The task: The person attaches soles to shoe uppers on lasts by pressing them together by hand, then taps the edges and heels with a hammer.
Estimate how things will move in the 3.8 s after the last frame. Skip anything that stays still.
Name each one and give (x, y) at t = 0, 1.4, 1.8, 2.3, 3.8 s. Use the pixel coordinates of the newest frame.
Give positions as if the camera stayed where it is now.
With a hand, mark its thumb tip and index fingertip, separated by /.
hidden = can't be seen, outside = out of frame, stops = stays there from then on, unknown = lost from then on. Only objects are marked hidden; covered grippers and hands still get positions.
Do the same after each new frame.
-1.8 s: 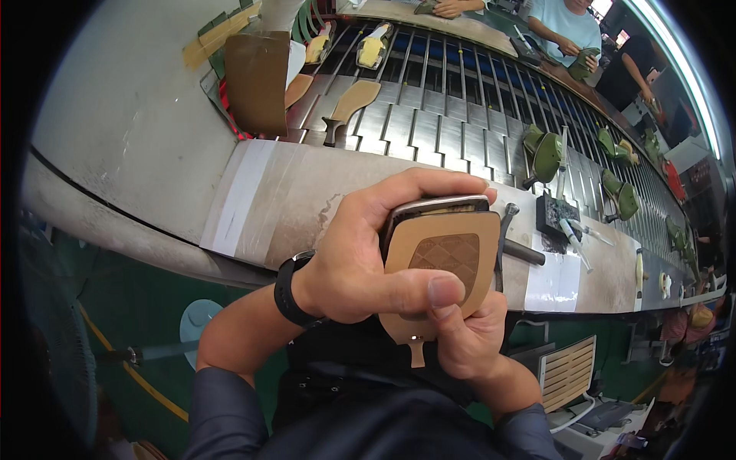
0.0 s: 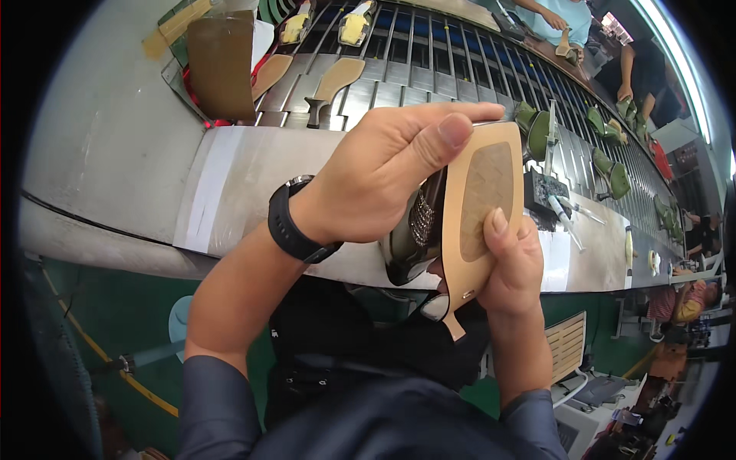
shoe upper on green last: (416, 236) (333, 241) (348, 165) (337, 208) (364, 269)
tan sole with heel: (477, 219) (295, 286) (312, 219) (368, 177) (391, 273)
left hand: (463, 111)/(492, 112) (280, 212)/(280, 185) (313, 105)/(319, 93) (368, 57)/(392, 53) (381, 158)/(405, 193)
right hand: (494, 208)/(452, 199) (328, 307)/(338, 309) (333, 244)/(345, 249) (380, 198)/(360, 221) (420, 268)/(423, 220)

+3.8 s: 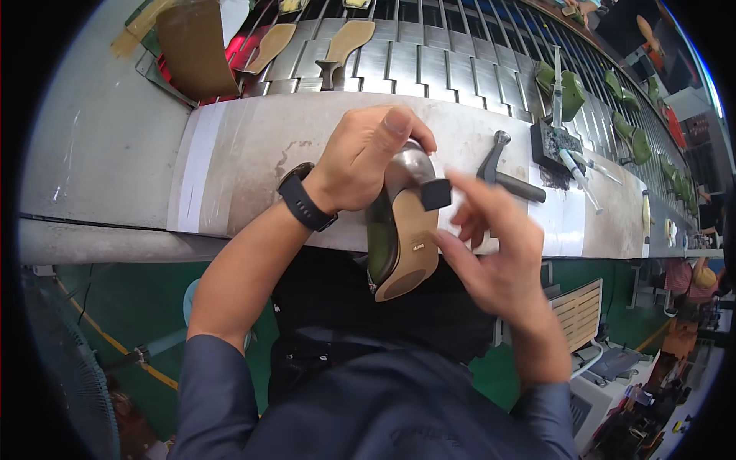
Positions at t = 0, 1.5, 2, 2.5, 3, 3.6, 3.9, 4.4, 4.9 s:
shoe upper on green last: (383, 236) (386, 221) (397, 214) (396, 216) (397, 216) (394, 210) (375, 169) (373, 182) (371, 190)
tan sole with heel: (414, 239) (422, 222) (436, 212) (438, 214) (436, 221) (430, 215) (386, 197) (373, 218) (372, 235)
left hand: (397, 106)/(423, 148) (407, 98)/(419, 121) (440, 95)/(442, 118) (435, 99)/(441, 114) (435, 104)/(440, 110) (425, 120)/(420, 108) (361, 229)/(324, 170) (369, 245)/(348, 187) (377, 252)/(360, 205)
right hand: (444, 231)/(447, 178) (418, 141)/(440, 154) (423, 143)/(465, 144) (416, 158)/(424, 152) (413, 165)/(420, 163) (408, 173)/(420, 143) (413, 193)/(426, 134) (402, 200)/(409, 159) (390, 229)/(397, 172)

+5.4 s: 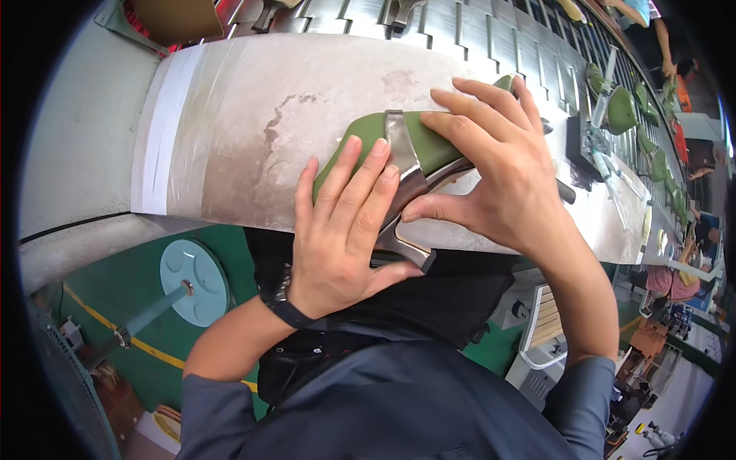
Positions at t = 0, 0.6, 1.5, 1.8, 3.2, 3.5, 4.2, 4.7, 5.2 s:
shoe upper on green last: (408, 144) (434, 138) (448, 146) (452, 150) (423, 139) (436, 137) (426, 132) outside (581, 161)
tan sole with heel: (437, 186) (443, 171) (480, 144) (488, 113) (426, 184) (432, 182) (430, 180) (492, 26) (605, 158)
black cobbler's hammer: (561, 189) (561, 189) (598, 170) (569, 160) (503, 237) (460, 272) (459, 272) (544, 204) (695, 288)
left hand: (416, 253)/(389, 167) (428, 178)/(431, 98) (451, 179)/(491, 83) (442, 182)/(481, 85) (423, 169)/(432, 96) (428, 156)/(428, 105) (431, 150)/(427, 99) (537, 133)/outside (584, 204)/(646, 85)
right hand: (424, 204)/(434, 118) (465, 152)/(493, 81) (563, 157)/(564, 122) (530, 151)/(522, 130) (461, 221)/(485, 184) (420, 257)/(437, 215) (417, 248)/(427, 216) (517, 174)/(507, 164) (700, 348)/(692, 221)

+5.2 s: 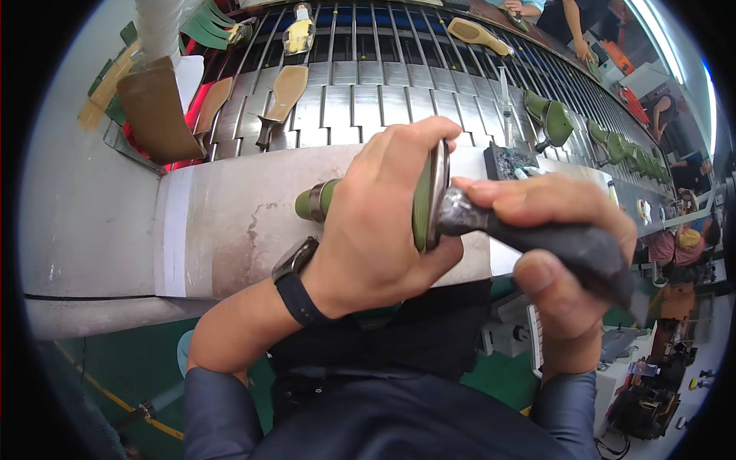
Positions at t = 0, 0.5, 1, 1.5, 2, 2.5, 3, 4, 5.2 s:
shoe upper on green last: (423, 201) (340, 248) (335, 237) (336, 239) (340, 241) (348, 248) (351, 252) (342, 235) (363, 212)
tan sole with heel: (443, 190) (381, 250) (372, 238) (376, 235) (380, 237) (389, 243) (399, 254) (383, 239) (351, 244)
black cobbler's hammer: (546, 242) (476, 321) (444, 302) (437, 309) (433, 315) (426, 207) (406, 167) (447, 251) (450, 214)
left hand: (454, 225)/(449, 123) (422, 327)/(375, 294) (388, 299)/(367, 277) (373, 292)/(368, 278) (374, 295)/(370, 280) (383, 306)/(382, 295) (386, 311)/(386, 300) (371, 288)/(370, 273) (284, 236)/(284, 214)
right hand: (523, 283)/(508, 197) (452, 333)/(434, 301) (427, 303)/(414, 286) (410, 316)/(399, 292) (411, 329)/(405, 295) (398, 223)/(393, 220) (374, 184)/(374, 184) (417, 265)/(413, 241) (444, 231)/(395, 216)

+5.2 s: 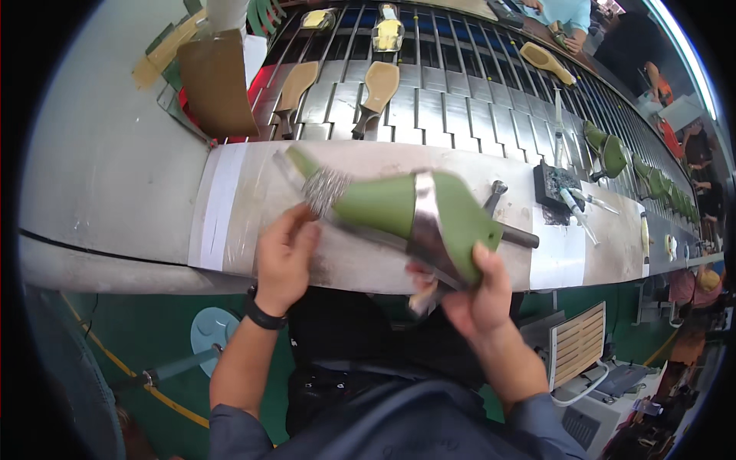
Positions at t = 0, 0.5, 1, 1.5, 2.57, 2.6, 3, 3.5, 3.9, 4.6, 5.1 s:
shoe upper on green last: (403, 213) (494, 103) (511, 105) stops
tan sole with heel: (385, 244) (475, 115) (491, 124) stops
tan sole with heel: (377, 94) (377, 94) (442, 110) (427, 135) (421, 170) (420, 170) (420, 187) (447, 275) (467, 316) (358, 285) (363, 305)
shoe upper on green last: (388, 31) (388, 31) (388, 31) (381, 28) (334, 206) (334, 215) (371, 235) (378, 221) (378, 238) (307, 219) (312, 227)
left hand: (318, 227)/(321, 205) (358, 160)/(344, 142) (436, 133)/(456, 117) (389, 47)/(359, 27) (302, 271)/(299, 249) (315, 284)/(321, 267) (381, 314)/(395, 306) (392, 287)/(421, 274) (389, 196)/(407, 148) (371, 336)/(391, 161) (363, 269)/(391, 162)
right hand: (485, 241)/(436, 220) (495, 111)/(515, 99) (442, 164)/(446, 138) (424, 185)/(427, 160) (415, 188)/(413, 208) (412, 188)/(414, 208) (432, 251)/(438, 233) (436, 301)/(431, 290) (448, 325)/(429, 305) (380, 314)/(360, 305) (375, 311)/(357, 309)

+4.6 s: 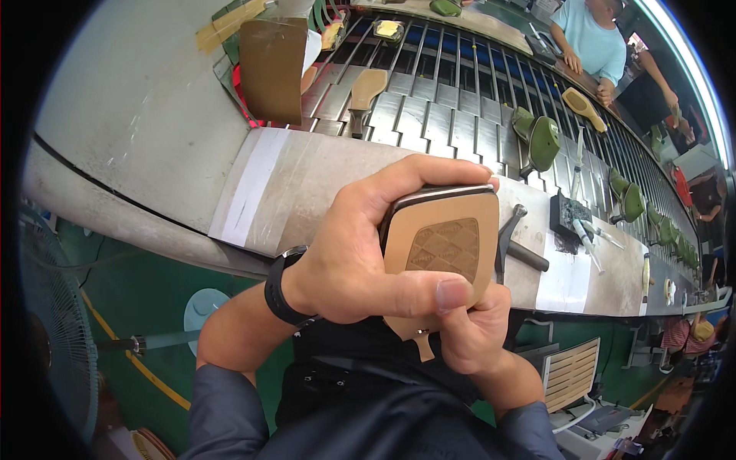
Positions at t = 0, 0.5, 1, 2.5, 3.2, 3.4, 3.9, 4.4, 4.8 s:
tan sole with heel: (437, 259) (436, 278) (467, 268) (347, 312) (401, 210) (422, 211) (352, 196) (452, 251) (446, 268)
shoe upper on green last: (431, 191) (441, 194) (412, 279) (402, 260) (359, 242) (375, 243) (397, 198) (408, 241) (428, 285)
left hand: (460, 293)/(469, 168) (462, 238)/(471, 168) (456, 195)/(489, 171) (331, 243)/(307, 211) (405, 71)/(420, 72) (417, 73)/(435, 74) (344, 70)/(378, 63) (451, 93)/(488, 117) (362, 172)/(412, 187)
right hand: (437, 294)/(414, 288) (431, 292)/(411, 291) (474, 280)/(442, 270) (369, 328)/(383, 337) (418, 221)/(398, 231) (439, 231)/(410, 242) (373, 228)/(374, 257) (487, 204)/(490, 147) (496, 325)/(489, 303)

